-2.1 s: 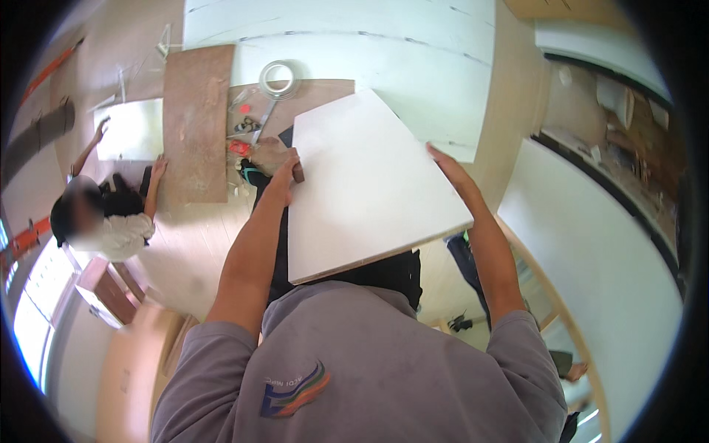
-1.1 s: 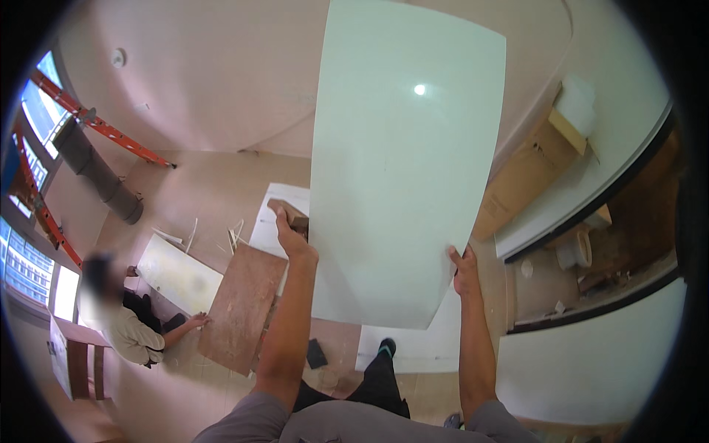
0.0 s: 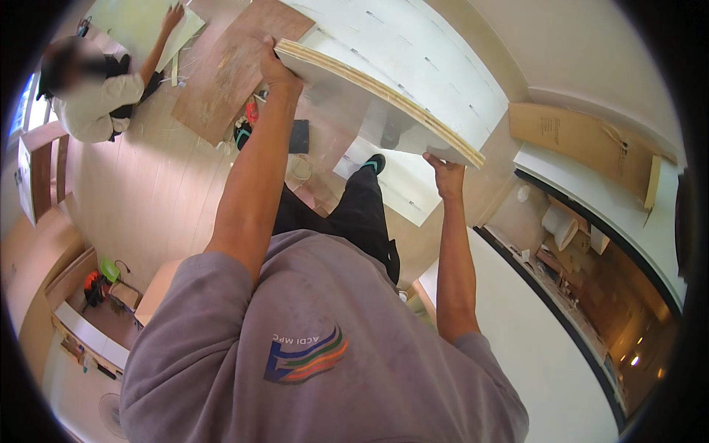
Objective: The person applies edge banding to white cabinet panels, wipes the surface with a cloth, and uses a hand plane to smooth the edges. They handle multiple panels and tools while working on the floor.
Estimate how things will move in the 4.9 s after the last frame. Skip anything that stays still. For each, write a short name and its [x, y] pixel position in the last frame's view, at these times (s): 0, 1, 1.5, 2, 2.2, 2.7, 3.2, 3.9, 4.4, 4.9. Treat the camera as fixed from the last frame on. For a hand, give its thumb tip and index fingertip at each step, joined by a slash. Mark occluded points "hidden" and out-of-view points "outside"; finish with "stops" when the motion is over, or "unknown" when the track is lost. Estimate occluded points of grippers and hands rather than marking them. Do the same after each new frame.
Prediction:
white laminated plywood panel: [379, 114] [358, 163] [328, 153] [329, 153] [335, 158] [341, 165] [335, 157] [328, 150] stops
wooden hand plane: [301, 42] [304, 116] [301, 121] [248, 177] [264, 181] [277, 182] [271, 169] [291, 144] [289, 164] [287, 165]
left hand: [266, 38]/[283, 34] [292, 97]/[306, 107] [293, 108]/[303, 115] [244, 165]/[250, 162] [262, 177]/[265, 172] [279, 178]/[275, 176] [274, 157]/[276, 158] [291, 136]/[291, 135] [288, 161]/[289, 157] [287, 158]/[289, 156]
right hand: [425, 155]/[437, 144] [446, 192]/[451, 180] [318, 191]/[305, 150] [313, 201]/[300, 163] [312, 204]/[301, 166] [307, 212]/[296, 174] [313, 211]/[301, 171] [318, 212]/[302, 170] [316, 215]/[301, 171] [320, 221]/[303, 178]

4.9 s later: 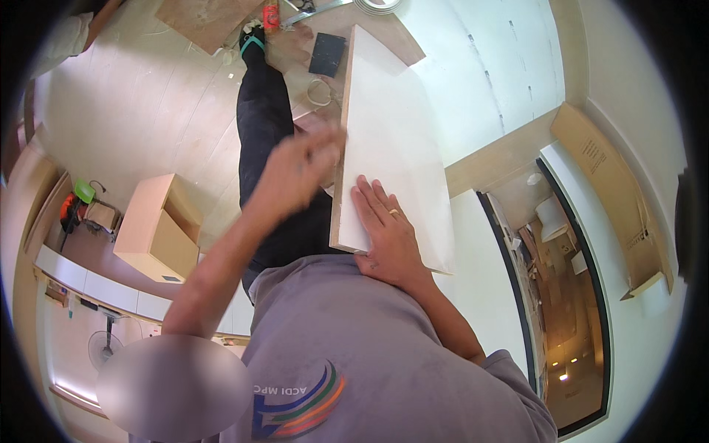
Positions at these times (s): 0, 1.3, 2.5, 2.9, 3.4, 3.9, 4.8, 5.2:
white laminated plywood panel: [393, 144] [392, 146] [389, 133] [386, 127] [390, 126] [386, 128] [384, 128] [413, 128]
wooden hand plane: [330, 150] [343, 97] [337, 103] [346, 58] [334, 95] [345, 30] [316, 32] [307, 104]
left hand: [334, 144]/[331, 127] [346, 87]/[345, 87] [338, 99]/[337, 89] [350, 55]/[350, 58] [337, 93]/[336, 81] [343, 27]/[343, 26] [313, 26]/[318, 35] [283, 90]/[313, 100]
right hand: [368, 249]/[357, 188] [349, 255]/[355, 188] [346, 247]/[350, 201] [350, 237]/[348, 210] [350, 243]/[351, 207] [347, 248]/[345, 216] [344, 249]/[342, 212] [439, 215]/[427, 143]

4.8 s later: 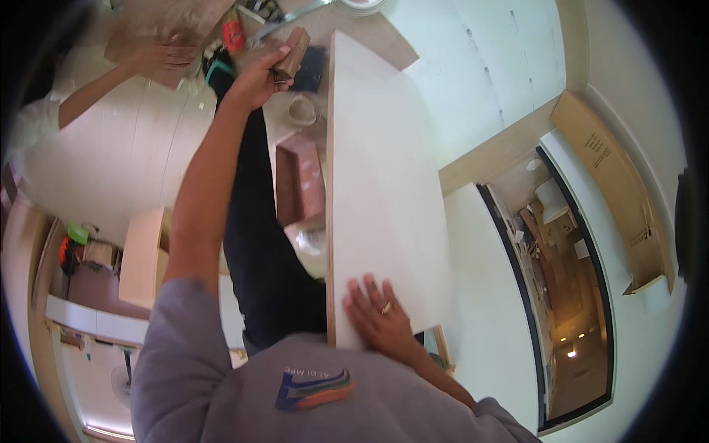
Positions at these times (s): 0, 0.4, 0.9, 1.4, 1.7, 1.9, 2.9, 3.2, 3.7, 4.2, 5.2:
white laminated plywood panel: [385, 188] [430, 263] [443, 268] [440, 285] [451, 282] [444, 276] [423, 263] [423, 250] [407, 247] [397, 238] [386, 236]
wooden hand plane: [291, 55] [293, 204] [351, 332] [370, 354] [363, 244] [351, 273] [355, 315] [336, 179] [343, 304] [320, 147] [325, 247]
left hand: [286, 49]/[295, 57] [258, 191]/[298, 197] [352, 358]/[345, 303] [374, 375]/[360, 329] [378, 253]/[364, 214] [361, 294]/[351, 247] [357, 334]/[347, 296] [339, 159]/[341, 157] [344, 320]/[331, 273] [325, 144]/[324, 132] [325, 254]/[322, 219]
right hand: [352, 329]/[346, 296] [448, 323]/[445, 290] [424, 301]/[431, 260] [379, 316]/[403, 287] [400, 313]/[413, 283] [387, 311]/[407, 277] [393, 319]/[390, 280] [396, 323]/[398, 284] [388, 323]/[384, 284] [370, 324]/[371, 286] [366, 326]/[363, 288]

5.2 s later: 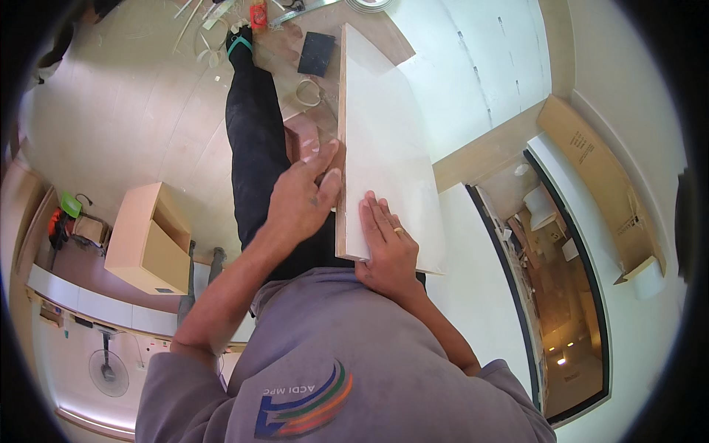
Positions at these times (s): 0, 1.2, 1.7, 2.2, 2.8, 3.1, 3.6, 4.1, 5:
white laminated plywood panel: [388, 153] [386, 154] [388, 156] [387, 156] [384, 155] [398, 146] [492, 102] [500, 86] [469, 91]
wooden hand plane: [333, 161] [320, 62] [341, 90] [334, 45] [306, 46] [302, 18] [289, 29] outside [523, 113]
left hand: [334, 163]/[332, 138] [326, 51]/[328, 55] [341, 91]/[341, 80] [340, 44]/[338, 42] [323, 38]/[322, 41] [290, 8]/[321, 10] [297, 35]/[285, 25] outside [503, 113]/[531, 93]
right hand: [367, 254]/[367, 200] [362, 260]/[367, 215] [353, 258]/[365, 210] [365, 240]/[363, 221] [362, 247]/[362, 217] [389, 242]/[398, 197] [568, 136]/[582, 117] [578, 103]/[606, 74] [500, 149]/[570, 90]

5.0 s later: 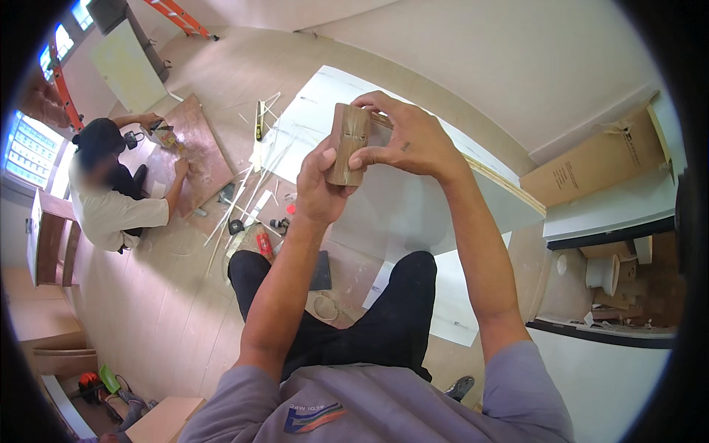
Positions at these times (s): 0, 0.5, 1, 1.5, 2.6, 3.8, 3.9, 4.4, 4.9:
wooden hand plane: [348, 144] [330, 177] [356, 192] [349, 191] [362, 199] [358, 198] [359, 197] [360, 199] [362, 203]
left hand: [322, 149]/[354, 136] [312, 185]/[337, 170] [331, 194]/[363, 181] [316, 194]/[358, 185] [328, 201]/[365, 179] [328, 190]/[368, 188] [329, 188]/[371, 187] [332, 185]/[376, 186] [335, 185]/[377, 192]
right hand: [349, 170]/[361, 108] [340, 146]/[353, 134] [348, 162]/[341, 140] [362, 172]/[346, 142] [357, 181]/[346, 157] [368, 183]/[351, 151] [373, 173]/[352, 145] [373, 168]/[361, 154] [384, 178]/[368, 163]

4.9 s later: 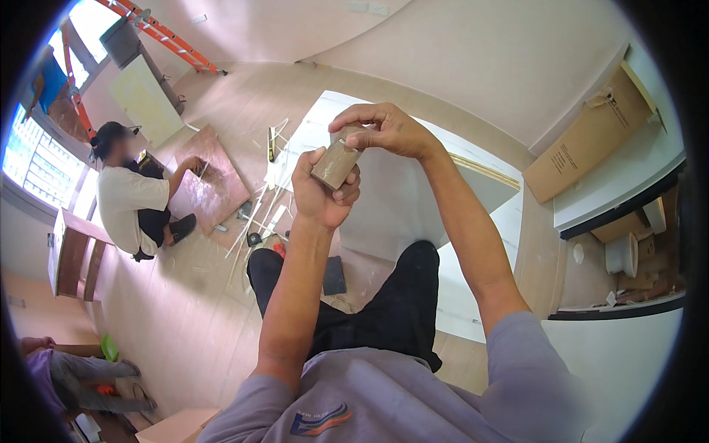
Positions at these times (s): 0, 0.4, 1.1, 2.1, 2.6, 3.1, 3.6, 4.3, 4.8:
wooden hand plane: [338, 158] [347, 161] [341, 165] [347, 140] [344, 141] [351, 143] [353, 140] [352, 118] [335, 101]
left hand: [318, 148]/[349, 151] [326, 149]/[358, 154] [319, 153]/[353, 157] [325, 132]/[342, 142] [337, 149]/[338, 140] [343, 151]/[345, 146] [346, 158]/[340, 141] [315, 110]/[331, 119] [301, 87]/[317, 92]
right hand: [348, 133]/[339, 129] [345, 125]/[347, 136] [343, 140]/[341, 139] [346, 108]/[352, 120] [342, 114]/[352, 120] [341, 118]/[351, 121] [346, 107]/[352, 118] [368, 80]/[366, 101] [353, 95]/[353, 99]

